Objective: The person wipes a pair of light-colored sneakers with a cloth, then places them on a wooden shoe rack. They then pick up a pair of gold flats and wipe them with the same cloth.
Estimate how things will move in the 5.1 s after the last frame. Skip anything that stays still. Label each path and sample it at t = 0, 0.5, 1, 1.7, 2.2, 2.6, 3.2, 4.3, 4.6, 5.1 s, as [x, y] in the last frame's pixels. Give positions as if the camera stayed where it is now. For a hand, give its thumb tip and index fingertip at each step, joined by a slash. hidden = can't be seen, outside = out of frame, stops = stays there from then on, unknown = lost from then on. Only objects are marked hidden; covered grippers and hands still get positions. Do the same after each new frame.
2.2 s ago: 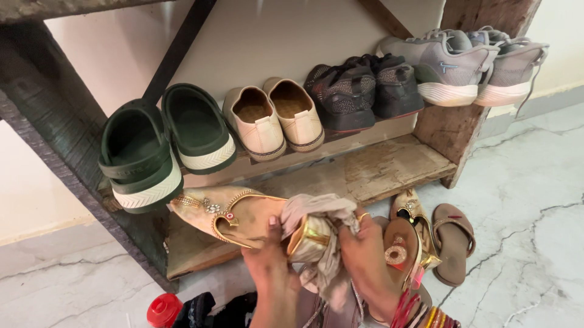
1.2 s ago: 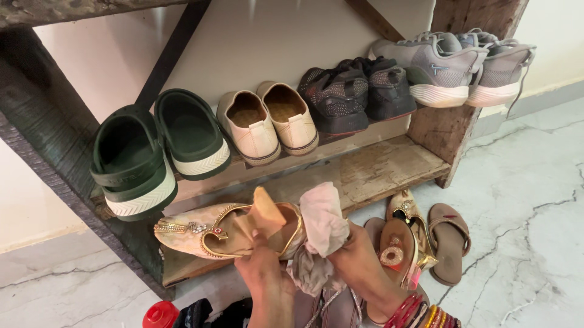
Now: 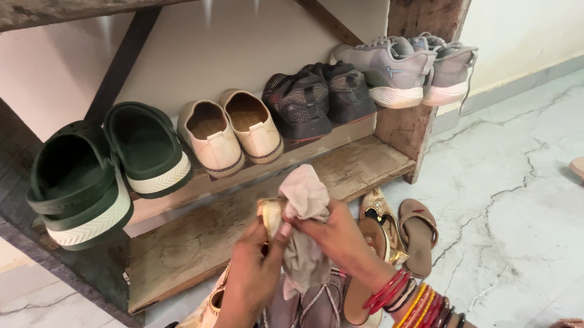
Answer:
gold embellished flat shoe: [228, 278] [238, 262] [264, 258] [235, 234] [246, 231] [252, 238] [262, 236] [249, 248] [266, 254] [245, 250]
pale pinkish-grey cloth: [305, 219] [260, 255] [259, 182] [291, 247] [307, 223] [304, 229] [307, 216] [291, 247] [302, 237] [292, 246]
left hand: [287, 230]/[284, 229] [200, 224]/[228, 212] [233, 215]/[256, 210] [208, 207]/[218, 209] [276, 228]/[257, 238] [276, 225]/[263, 231] [281, 225]/[269, 239] [251, 232]/[243, 246] [268, 242]/[262, 245] [244, 235]/[242, 246]
right hand: [291, 219]/[288, 203] [264, 297]/[256, 256] [262, 210]/[256, 184] [279, 281]/[280, 257] [300, 241]/[293, 226] [302, 250]/[292, 233] [316, 213]/[303, 221] [301, 249]/[290, 236] [291, 247]/[283, 234] [292, 251]/[279, 237]

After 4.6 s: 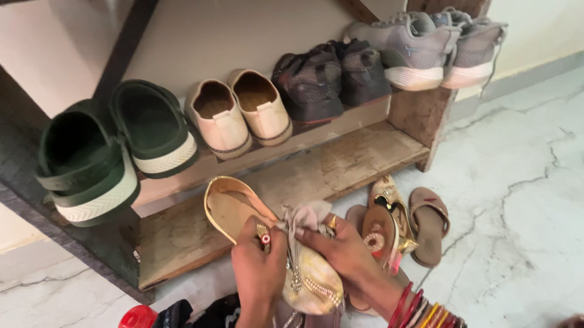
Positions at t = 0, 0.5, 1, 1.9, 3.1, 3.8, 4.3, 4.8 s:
gold embellished flat shoe: [272, 239] [250, 235] [326, 245] [221, 249] [262, 215] [298, 241] [278, 221] [261, 231]
pale pinkish-grey cloth: [308, 223] [298, 232] [348, 170] [285, 243] [291, 232] [329, 180] [323, 217] [301, 265]
left hand: [273, 227]/[268, 230] [249, 219]/[247, 230] [327, 248]/[316, 256] [240, 216]/[238, 236] [256, 208]/[248, 193] [283, 228]/[277, 216] [277, 216]/[269, 208] [250, 221]/[243, 215]
right hand: [297, 233]/[289, 219] [298, 237]/[285, 222] [342, 180]/[336, 175] [275, 268]/[280, 240] [286, 241]/[295, 222] [318, 189]/[315, 188] [317, 215]/[313, 203] [287, 271]/[279, 265]

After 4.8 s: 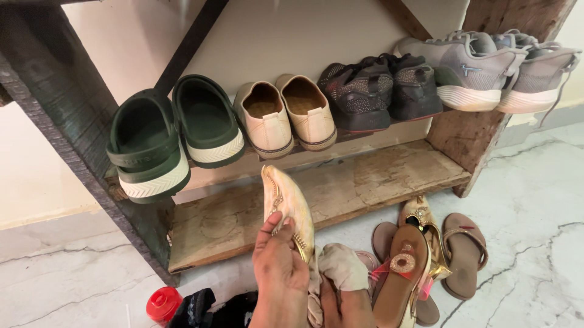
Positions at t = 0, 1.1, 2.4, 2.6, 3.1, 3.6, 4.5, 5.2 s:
gold embellished flat shoe: [294, 232] [316, 234] [290, 245] [310, 227] [346, 218] [351, 243] [374, 238] [296, 248]
pale pinkish-grey cloth: [336, 272] [374, 204] [330, 267] [338, 260] [378, 248] [374, 252] [411, 211] [344, 252]
left hand: [285, 221]/[278, 214] [334, 229]/[328, 222] [280, 230]/[272, 223] [303, 224]/[298, 208] [366, 263]/[341, 209] [368, 302]/[369, 252] [366, 279]/[382, 260] [302, 224]/[315, 235]
right hand: [321, 275]/[315, 268] [365, 195]/[361, 191] [316, 274]/[318, 253] [326, 244]/[327, 246] [374, 203]/[364, 221] [381, 225]/[367, 220] [403, 192]/[399, 205] [333, 242]/[329, 245]

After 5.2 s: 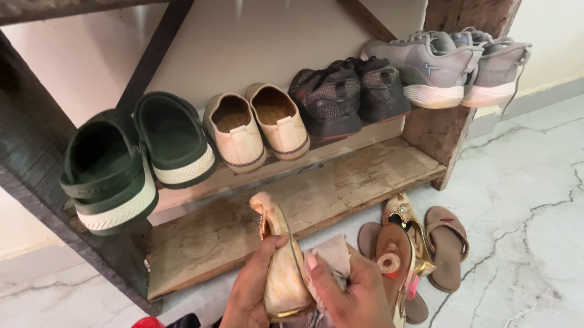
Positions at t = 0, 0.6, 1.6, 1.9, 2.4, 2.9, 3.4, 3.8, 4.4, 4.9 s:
gold embellished flat shoe: [281, 264] [357, 251] [316, 247] [370, 246] [323, 249] [371, 251] [372, 244] [348, 243] [383, 250] [296, 264]
pale pinkish-grey cloth: [328, 264] [387, 181] [348, 240] [398, 199] [353, 226] [393, 189] [395, 191] [376, 222] [404, 177] [341, 258]
left hand: [285, 238]/[300, 248] [364, 282]/[375, 259] [328, 244]/[338, 237] [377, 286]/[390, 272] [339, 257]/[349, 249] [372, 294]/[383, 281] [370, 289]/[381, 270] [360, 273]/[369, 260] [371, 306]/[380, 288] [290, 230]/[310, 236]
right hand: [317, 256]/[314, 259] [391, 170]/[353, 191] [363, 218]/[353, 224] [418, 177]/[400, 181] [347, 218]/[351, 206] [398, 175]/[398, 182] [395, 176]/[401, 178] [374, 203]/[375, 210] [407, 162]/[404, 167] [329, 245]/[333, 245]

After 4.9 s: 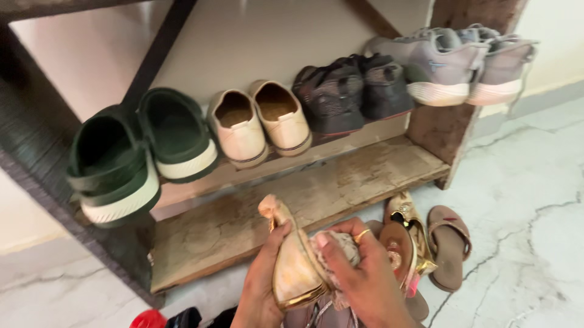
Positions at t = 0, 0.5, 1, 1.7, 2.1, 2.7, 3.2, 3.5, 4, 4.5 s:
gold embellished flat shoe: [292, 260] [352, 253] [322, 239] [317, 239] [337, 249] [263, 241] [295, 247] [255, 242] [261, 242] [251, 248]
pale pinkish-grey cloth: [336, 255] [383, 188] [361, 209] [354, 220] [373, 199] [296, 249] [314, 225] [298, 277] [301, 254] [298, 270]
left hand: [286, 227]/[306, 233] [353, 277]/[363, 276] [325, 280]/[331, 264] [327, 281]/[322, 257] [330, 295]/[342, 271] [282, 258]/[270, 239] [300, 245]/[298, 240] [249, 224]/[262, 224] [269, 231]/[279, 228] [248, 232]/[262, 228]
right hand: [324, 242]/[328, 241] [376, 174]/[382, 178] [348, 204]/[356, 201] [341, 220]/[351, 212] [364, 192]/[372, 191] [284, 256]/[290, 235] [307, 225]/[313, 206] [293, 279]/[292, 258] [291, 244]/[298, 224] [285, 263]/[293, 241]

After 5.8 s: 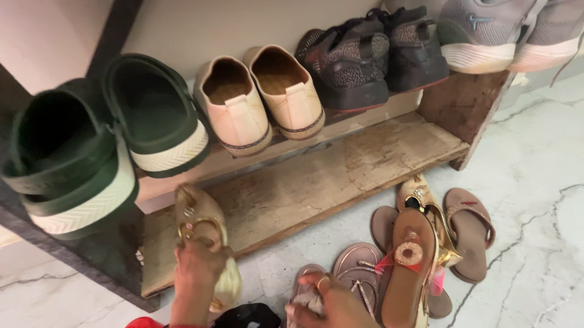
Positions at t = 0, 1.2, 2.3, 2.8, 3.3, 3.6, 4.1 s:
gold embellished flat shoe: [206, 246] [193, 244] stops
gold embellished flat shoe: [431, 217] [430, 214] [298, 279] [295, 243] [289, 269] [241, 271] [317, 297]
pale pinkish-grey cloth: [308, 297] [373, 268] [250, 269] [242, 263] [239, 259] [174, 269] [262, 276]
black sock: [412, 203] [412, 203] [286, 252] [281, 249] [286, 250] [291, 241] [204, 304]
left hand: [229, 251]/[205, 240] [359, 237]/[356, 241] [248, 270]/[252, 245] [254, 268]/[246, 237] [239, 244]/[239, 227] [179, 251]/[172, 236] [261, 264]/[270, 250]
right hand: [293, 311]/[304, 280] [441, 266]/[437, 245] outside [293, 287]/[285, 237] [309, 286]/[289, 233] [318, 282]/[305, 240] [289, 286]/[307, 213]

